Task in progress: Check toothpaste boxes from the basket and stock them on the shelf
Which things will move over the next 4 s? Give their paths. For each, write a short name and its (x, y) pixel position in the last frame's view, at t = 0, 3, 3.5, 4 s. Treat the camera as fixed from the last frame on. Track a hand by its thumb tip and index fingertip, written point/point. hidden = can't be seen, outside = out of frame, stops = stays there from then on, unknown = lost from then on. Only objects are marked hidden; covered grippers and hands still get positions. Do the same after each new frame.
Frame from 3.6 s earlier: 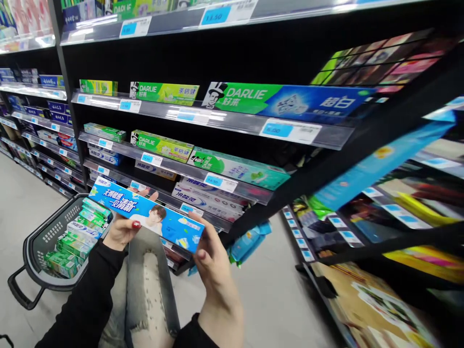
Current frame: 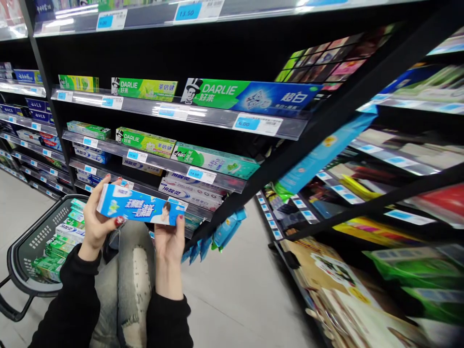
blue toothpaste box with a portrait: (140, 206) hidden (72, 236) (72, 236)
blue and white toothpaste box: (90, 151) (90, 151) (98, 144) hidden
right hand: (178, 211)/(173, 204) (124, 229)/(125, 228) stops

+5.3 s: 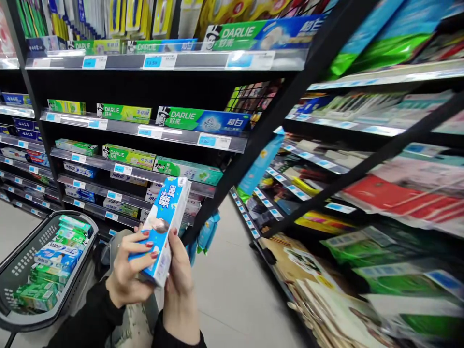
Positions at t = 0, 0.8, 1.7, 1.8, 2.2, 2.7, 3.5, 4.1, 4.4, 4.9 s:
blue and white toothpaste box: (162, 229) (127, 227) (141, 231) (140, 231) (141, 234) (140, 233) (140, 229) (143, 228) stops
right hand: (167, 227)/(153, 218) (177, 237)/(163, 216) (201, 226)/(183, 216) (202, 227)/(185, 217) (204, 234)/(192, 217) (202, 235)/(192, 218) (179, 229)/(189, 220) stops

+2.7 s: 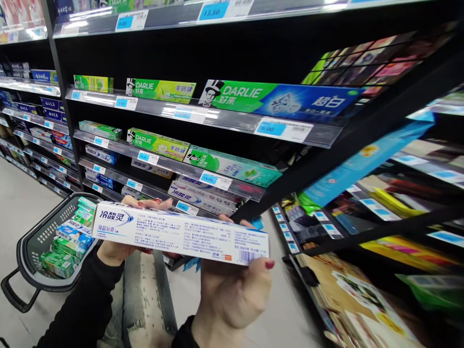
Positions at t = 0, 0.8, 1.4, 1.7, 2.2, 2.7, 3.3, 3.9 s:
blue and white toothpaste box: (180, 235) (178, 229) (178, 228) (179, 228) (178, 226) (178, 225) (178, 226) (179, 229)
left hand: (141, 224)/(139, 210) (149, 224)/(141, 205) (155, 240)/(138, 205) (155, 241)/(140, 205) (153, 240)/(138, 203) (155, 239)/(147, 199) (153, 242)/(137, 203) (157, 241)/(140, 207)
right hand: (260, 248)/(241, 222) (226, 234)/(235, 224) (225, 233)/(234, 221) (227, 233)/(236, 222) (226, 232)/(233, 224) (225, 231)/(230, 222) (226, 232)/(234, 223) (230, 235)/(238, 224)

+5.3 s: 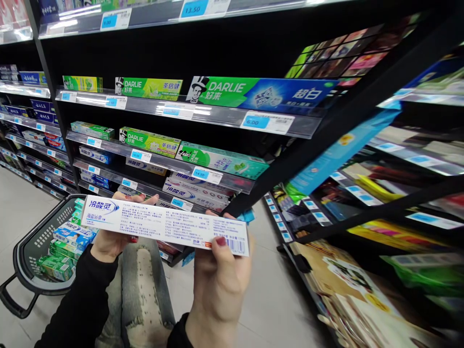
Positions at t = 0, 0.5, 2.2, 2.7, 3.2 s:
blue and white toothpaste box: (165, 225) (165, 222) (167, 239) (165, 237) (151, 224)
left hand: (131, 219)/(126, 202) (140, 235)/(124, 199) (176, 245)/(173, 220) (175, 245)/(172, 218) (169, 239)/(154, 199)

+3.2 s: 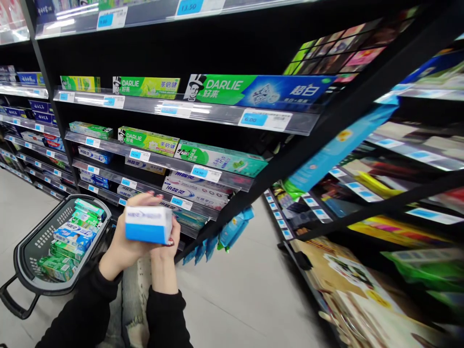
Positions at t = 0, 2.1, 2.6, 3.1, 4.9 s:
blue and white toothpaste box: (149, 223) (92, 212) (92, 209) (92, 204) hidden
left hand: (168, 238)/(153, 198) (92, 205)/(89, 206) unknown

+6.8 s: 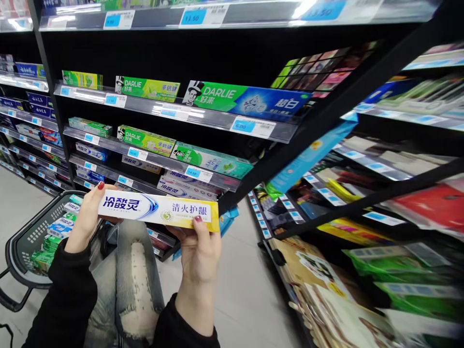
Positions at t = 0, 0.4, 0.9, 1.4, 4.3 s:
yellow and white toothpaste box: (158, 209) (157, 209) (155, 208) (154, 208) (142, 206)
left hand: (108, 182)/(117, 188) (109, 182)/(117, 189) (111, 183)/(118, 190) (113, 183)/(118, 190) (148, 213)/(136, 190)

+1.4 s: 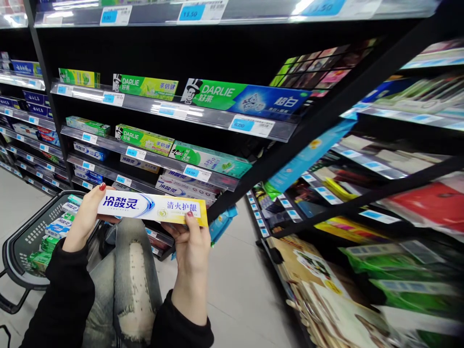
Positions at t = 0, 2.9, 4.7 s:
yellow and white toothpaste box: (152, 208) (140, 206) (122, 220)
left hand: (110, 183)/(115, 190) (145, 213)/(133, 190) (115, 189)/(129, 188)

